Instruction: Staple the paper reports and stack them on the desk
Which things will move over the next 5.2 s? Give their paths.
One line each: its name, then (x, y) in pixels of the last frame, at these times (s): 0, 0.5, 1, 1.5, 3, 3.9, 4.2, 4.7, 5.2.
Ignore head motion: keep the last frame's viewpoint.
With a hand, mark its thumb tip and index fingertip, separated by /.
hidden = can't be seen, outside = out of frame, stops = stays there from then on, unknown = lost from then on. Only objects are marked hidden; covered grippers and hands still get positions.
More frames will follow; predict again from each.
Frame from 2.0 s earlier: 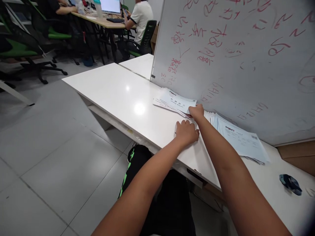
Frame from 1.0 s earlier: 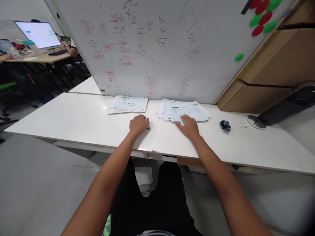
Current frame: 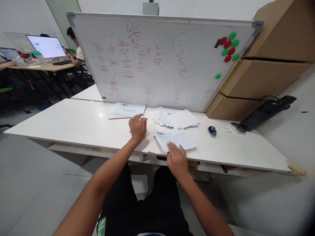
paper report with dense table page: (175, 140) (173, 146) (171, 145) (169, 146) (172, 148) (178, 149) (180, 147) (177, 173) (183, 140)
left hand: (144, 121)/(147, 121) (161, 147)/(162, 140) (160, 146)/(158, 135) (162, 149)/(162, 141) (162, 149)/(161, 141) (162, 152)/(165, 159) (168, 153)/(169, 158) (160, 175)/(163, 177) (159, 141)/(159, 138)
right hand: (170, 152)/(165, 142) (180, 136)/(178, 127) (175, 144)/(173, 143) (173, 142)/(173, 140) (174, 124)/(173, 124) (205, 160)/(201, 162) (210, 160)/(199, 164) (193, 170)/(190, 166) (196, 141)/(199, 135)

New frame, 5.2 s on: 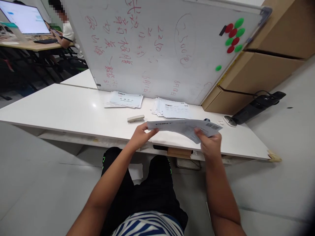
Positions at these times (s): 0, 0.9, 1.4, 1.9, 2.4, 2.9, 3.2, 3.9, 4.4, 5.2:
paper report with dense table page: (181, 128) (166, 122) (164, 126) (165, 118) (160, 124) (161, 125) (160, 126) (160, 126) (160, 127) (174, 129)
left hand: (158, 130)/(158, 127) (153, 125)/(154, 123) (153, 126)/(155, 127) (140, 109)/(141, 107) (141, 108)/(134, 104) (141, 108)/(137, 106) (141, 110)/(138, 107) (142, 112)/(139, 108) (142, 112)/(142, 110) (138, 113)/(141, 111)
right hand: (193, 130)/(196, 125) (173, 128)/(173, 122) (171, 129)/(169, 127) (172, 125)/(172, 123) (168, 128)/(168, 125) (169, 128)/(168, 126) (168, 128)/(167, 127) (168, 128)/(168, 126) (168, 129)/(167, 126) (174, 129)/(173, 122)

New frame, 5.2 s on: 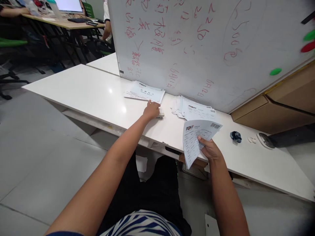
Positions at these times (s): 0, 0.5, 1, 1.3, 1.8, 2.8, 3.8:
paper report with dense table page: (198, 136) (185, 111) (148, 92) stops
paper report with short table page: hidden hidden hidden hidden (199, 113) (208, 114) (209, 110)
left hand: (158, 109)/(160, 106) (160, 112)/(160, 111) (161, 113)/(162, 112) (161, 113)/(162, 112) (155, 107)/(156, 107) (188, 117)/(189, 110) (192, 110)/(192, 112)
right hand: (198, 136)/(197, 128) (190, 118)/(191, 114) (154, 91)/(160, 88) (171, 102)/(172, 98) (190, 121)/(191, 115) (198, 118)/(194, 118) (194, 119)/(191, 114)

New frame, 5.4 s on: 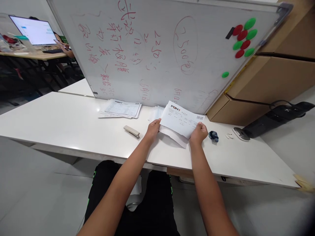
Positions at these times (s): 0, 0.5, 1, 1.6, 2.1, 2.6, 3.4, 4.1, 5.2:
paper report with short table page: (181, 122) (172, 153) (160, 162) (153, 163) (154, 162) (156, 163) (160, 165) (155, 165) (158, 169)
Testing Report cover sheets: hidden hidden (175, 119) (178, 122) (178, 121) (179, 123) (209, 122) hidden hidden
left hand: (164, 119)/(165, 121) (155, 159)/(156, 158) (147, 168)/(147, 163) (140, 170)/(142, 166) (140, 168)/(141, 164) (141, 169)/(140, 171) (147, 167)/(147, 161) (138, 169)/(141, 163) (138, 171)/(142, 165)
right hand: (202, 121)/(196, 123) (192, 145)/(192, 143) (168, 130)/(166, 124) (170, 129)/(168, 129) (176, 127)/(174, 127) (170, 124)/(170, 125) (245, 126)/(237, 132) (179, 115)/(177, 121) (191, 176)/(193, 171)

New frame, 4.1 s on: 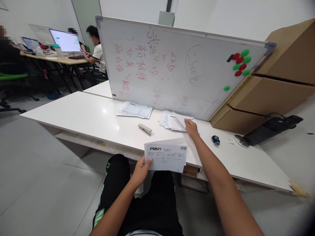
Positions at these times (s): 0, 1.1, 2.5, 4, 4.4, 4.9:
paper report with short table page: (165, 157) (168, 160) (165, 136) (162, 150) stops
left hand: (152, 158)/(153, 154) (151, 160)/(153, 157) (157, 134)/(157, 132) (156, 120)/(155, 117) (156, 121)/(155, 119) (154, 119)/(153, 118)
right hand: (187, 117)/(185, 123) (196, 167)/(198, 165) (174, 138)/(172, 135) (167, 154)/(167, 151) stops

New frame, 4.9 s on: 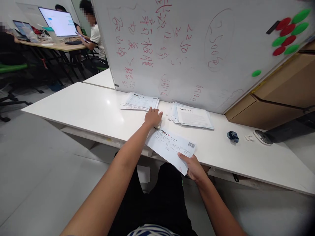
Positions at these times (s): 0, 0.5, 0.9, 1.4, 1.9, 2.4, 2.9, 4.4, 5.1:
beige stapler: (156, 126) (156, 126) (155, 126) (154, 131) (154, 133) (151, 124) (149, 123) stops
paper report with short table page: (171, 148) (171, 149) (170, 148) (174, 105) (142, 102) stops
left hand: (161, 113)/(160, 111) (165, 115)/(160, 112) (163, 114)/(157, 112) (154, 130)/(152, 129) (157, 137)/(152, 129) (150, 123)/(144, 127) (145, 120)/(143, 118) (188, 118)/(189, 118) unknown
right hand: (178, 152)/(178, 148) (178, 152)/(178, 148) (177, 153)/(176, 148) (179, 116)/(182, 114) (148, 99)/(152, 100) (174, 116)/(174, 110) (186, 122)/(183, 119) (191, 120)/(188, 117) (192, 119)/(189, 124)

